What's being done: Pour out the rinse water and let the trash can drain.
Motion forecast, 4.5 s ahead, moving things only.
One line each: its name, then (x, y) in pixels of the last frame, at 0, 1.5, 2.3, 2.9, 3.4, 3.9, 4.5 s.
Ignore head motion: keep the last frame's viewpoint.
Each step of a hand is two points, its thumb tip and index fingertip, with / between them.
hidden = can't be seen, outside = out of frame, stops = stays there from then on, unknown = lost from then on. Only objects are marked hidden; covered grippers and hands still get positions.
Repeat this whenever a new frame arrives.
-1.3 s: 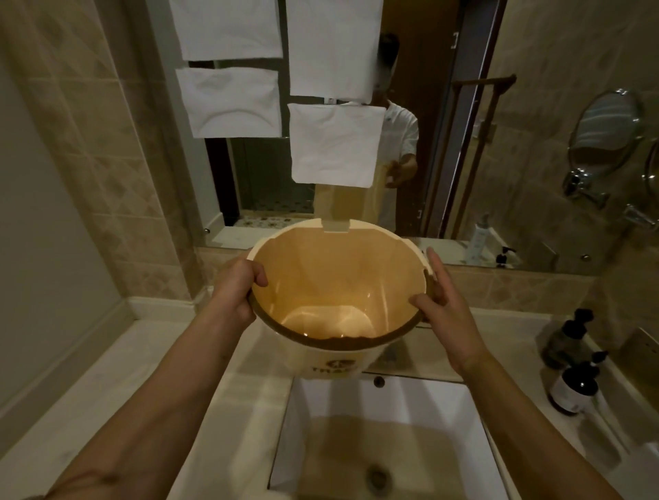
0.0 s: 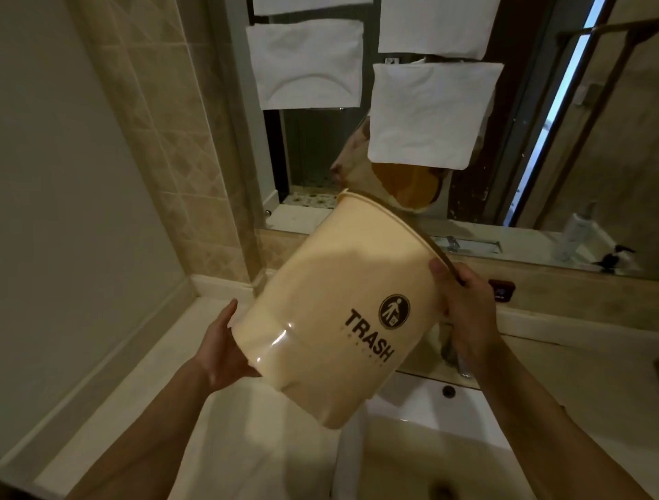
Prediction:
cream plastic trash bucket: (343, 307) (296, 325) (301, 355) (289, 350) (277, 347) (270, 348) (268, 354)
left hand: (240, 304)/(273, 316) (248, 263)/(253, 249) (265, 289)/(272, 274) (247, 295)/(259, 282) (230, 309)/(244, 281) (218, 318)/(225, 290) (208, 359)/(208, 322)
right hand: (435, 263)/(426, 265) (293, 410)/(301, 397) (293, 429)/(292, 427) (337, 332)/(342, 322) (300, 318)/(318, 300) (286, 334)/(316, 307) (284, 378)/(316, 339)

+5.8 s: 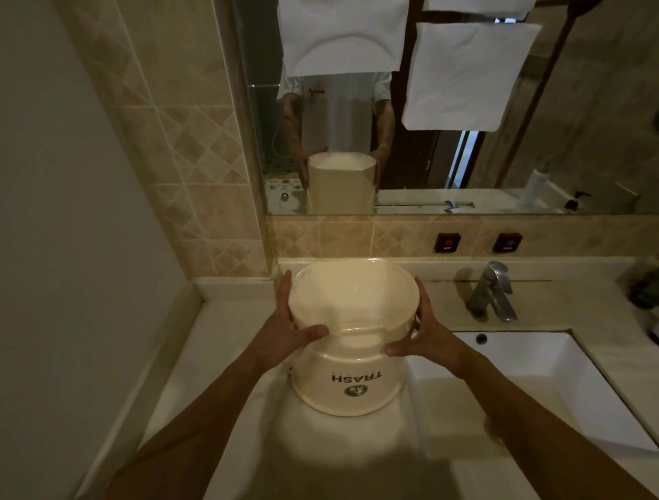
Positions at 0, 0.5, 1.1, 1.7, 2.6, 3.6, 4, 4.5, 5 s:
cream plastic trash bucket: (351, 336) (351, 307) (348, 340) (347, 340) (346, 341) (337, 349) (335, 351) (320, 369) (292, 420)
left hand: (334, 331)/(290, 270) (326, 310)/(291, 245) (323, 337)/(293, 270) (322, 348)/(289, 279) (280, 287)/(291, 307) (257, 301)/(273, 293) (227, 301)/(271, 297) (247, 341)/(265, 311) (208, 425)/(235, 378)
right hand: (385, 358)/(411, 281) (379, 320)/(415, 248) (373, 349)/(408, 279) (372, 359)/(409, 291) (413, 300)/(405, 312) (390, 340)/(409, 291) (421, 309)/(404, 298) (403, 315)/(387, 301) (357, 354)/(359, 311)

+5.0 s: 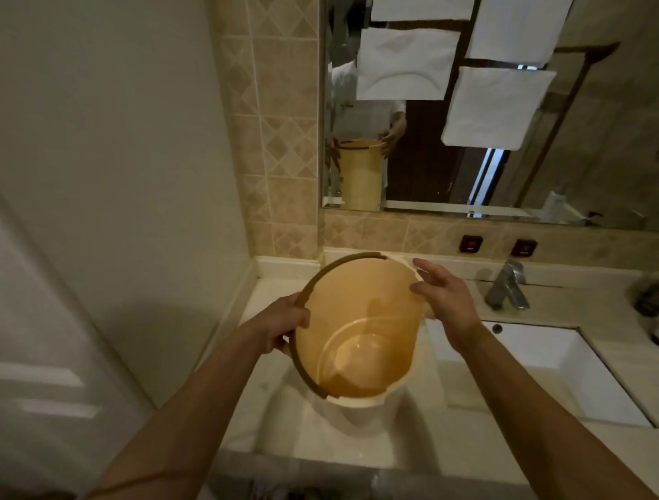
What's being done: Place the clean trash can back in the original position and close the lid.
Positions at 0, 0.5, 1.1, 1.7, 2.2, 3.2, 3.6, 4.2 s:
cream plastic trash bucket: (358, 335) (342, 373) outside hidden hidden outside outside outside
left hand: (306, 324)/(319, 302) (316, 436)/(269, 399) outside unknown
right hand: (411, 285)/(412, 260) (360, 475)/(355, 424) outside unknown

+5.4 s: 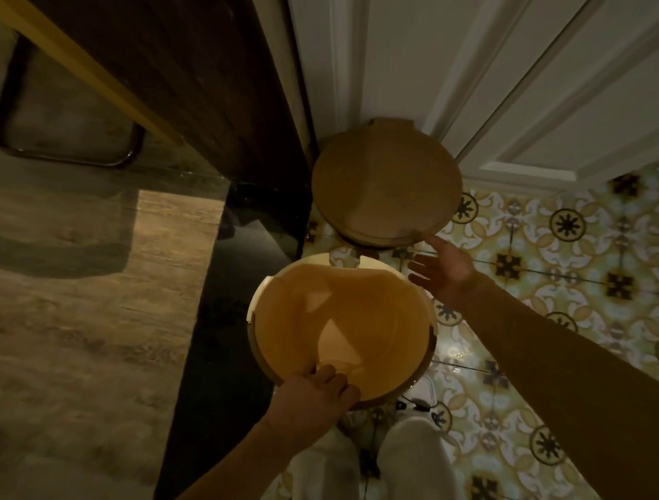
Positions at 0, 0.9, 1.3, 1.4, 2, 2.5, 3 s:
cream plastic trash bucket: (342, 328) (374, 244) (405, 193) (407, 189) (394, 180) (386, 190) (386, 203)
brown oval trash can lid: (387, 183) (398, 104) (399, 83) (402, 80) (402, 83) (404, 81) (407, 127)
left hand: (336, 408)/(343, 400) (371, 313)/(373, 315) (391, 256)/(399, 255) (391, 256)/(402, 250) (387, 235)/(391, 239) (364, 260)/(378, 243) (398, 261)/(393, 224)
right hand: (417, 237)/(416, 242) (470, 99)/(460, 109) (479, 74)/(475, 82) (482, 68)/(479, 75) (481, 71)/(482, 72) (479, 75)/(477, 79) (467, 146)/(467, 159)

